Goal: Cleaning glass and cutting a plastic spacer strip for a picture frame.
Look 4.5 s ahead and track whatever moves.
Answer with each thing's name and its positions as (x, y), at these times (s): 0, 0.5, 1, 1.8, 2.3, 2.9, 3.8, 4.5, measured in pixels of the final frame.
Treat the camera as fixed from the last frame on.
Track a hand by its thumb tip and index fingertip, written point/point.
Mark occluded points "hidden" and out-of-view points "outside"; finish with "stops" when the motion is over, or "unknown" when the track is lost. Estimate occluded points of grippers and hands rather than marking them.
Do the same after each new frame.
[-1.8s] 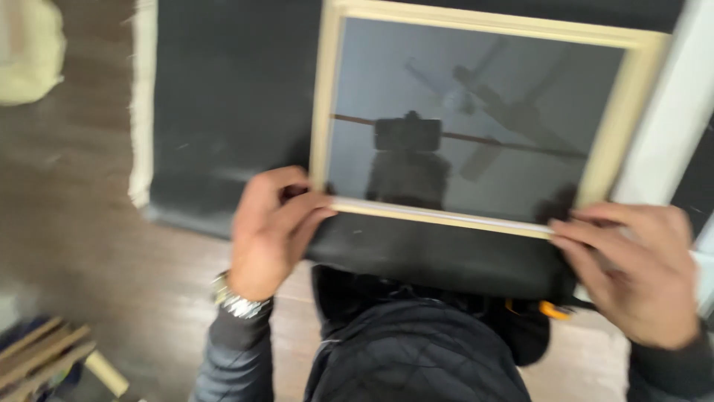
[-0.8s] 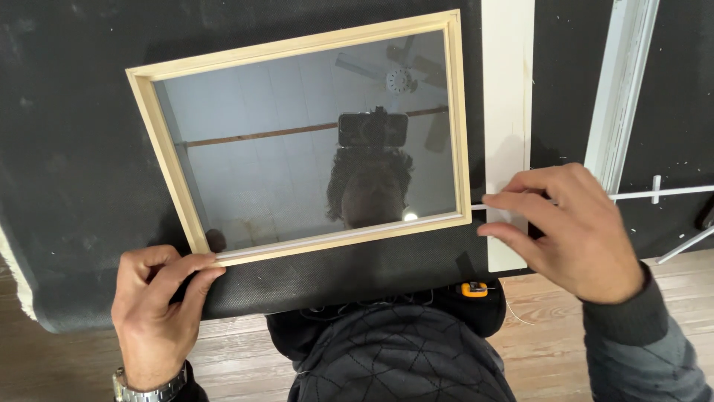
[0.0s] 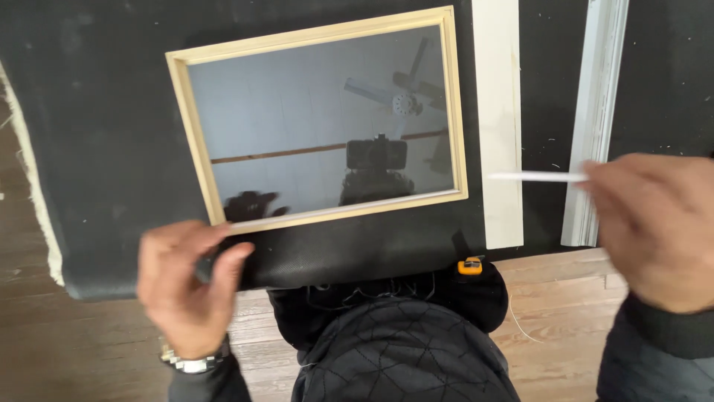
thin white plastic spacer strip: (647, 179) (373, 209) (343, 39) (309, 39) (304, 43) (310, 35) (320, 37) (320, 37)
orange and black utility knife: (470, 267) (470, 267) (470, 267) (470, 267) (470, 267) (470, 267) hidden (414, 273)
left hand: (255, 247)/(225, 227) (250, 228)/(248, 217) (138, 102)/(113, 75) (113, 64)/(114, 44) (161, 74)/(152, 60) (109, 54)/(115, 46) (108, 43)/(110, 36) outside
right hand: (584, 186)/(590, 175) (436, 200)/(435, 177) (472, 42)/(467, 33) (432, 22)/(429, 13) (414, 19)/(420, 2) (425, 2)/outside (411, 327)/(406, 303) (443, 284)/(418, 259)

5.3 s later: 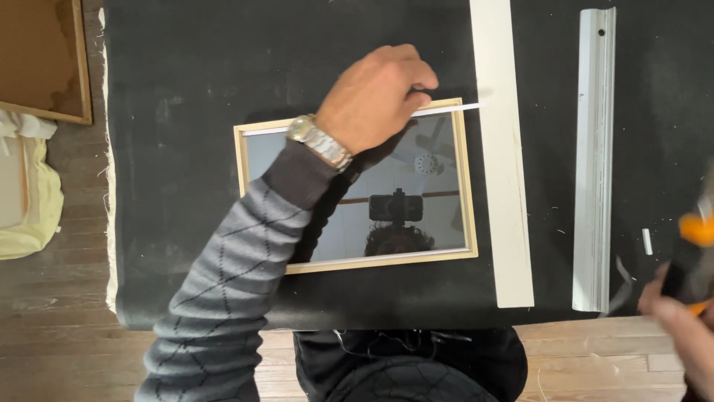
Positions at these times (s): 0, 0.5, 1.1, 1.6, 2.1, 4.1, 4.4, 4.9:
thin white plastic spacer strip: (366, 118) (355, 116) (349, 116) (347, 119) (345, 121) (422, 236) (379, 316) (390, 325)
orange and black utility knife: (689, 259) (641, 108) (581, 64) (469, 28) (450, 31) hidden (593, 345) (527, 382)
left hand: (427, 95)/(424, 88) (451, 113)/(451, 99) (443, 103)/(446, 95) (435, 103)/(428, 103) (436, 108)/(429, 105) (518, 260)/(537, 246) (472, 333)/(490, 315) (461, 329)/(482, 313)
right hand: (642, 305)/(644, 295) (645, 109)/(677, 82) (548, 79)/(552, 62) (457, 28)/(470, 34) (429, 13)/(439, 26) unknown

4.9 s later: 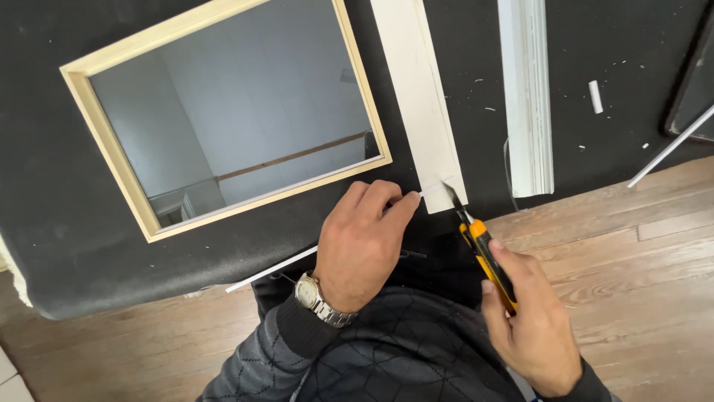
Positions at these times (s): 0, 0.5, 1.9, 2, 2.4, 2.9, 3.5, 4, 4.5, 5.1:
thin white plastic spacer strip: (339, 239) (341, 234) (324, 249) (324, 246) (326, 249) (324, 256) (327, 256) (325, 257) (320, 254) (300, 324)
orange and black utility knife: (488, 257) (476, 262) (481, 262) (476, 260) (471, 260) (470, 261) (473, 259) (473, 258) (530, 226) (441, 260)
left hand: (400, 218)/(415, 193) (402, 215)/(415, 193) (400, 215)/(415, 194) (399, 217)/(418, 193) (399, 218)/(419, 190) (400, 217)/(416, 190) (400, 219)/(418, 189) (402, 221)/(419, 190) (409, 247)/(423, 211) (380, 298)/(382, 284)
right hand: (487, 283)/(497, 241) (477, 290)/(485, 245) (476, 291)/(483, 247) (476, 289)/(482, 247) (473, 300)/(464, 250) (472, 301)/(460, 255) (480, 295)/(475, 247) (478, 294)/(478, 246) (500, 260)/(509, 236) (442, 266)/(435, 231)

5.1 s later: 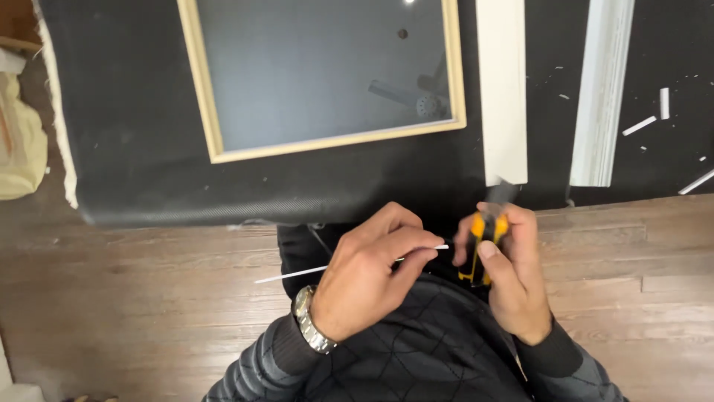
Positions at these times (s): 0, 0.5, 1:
thin white plastic spacer strip: (351, 265) (304, 304) (274, 307)
orange and black utility knife: (484, 240) (476, 316) (466, 345)
left hand: (431, 255)/(437, 241) (394, 307)/(396, 297) (379, 340)/(378, 330)
right hand: (485, 244)/(482, 213) (428, 294)/(430, 281) (406, 318)/(411, 307)

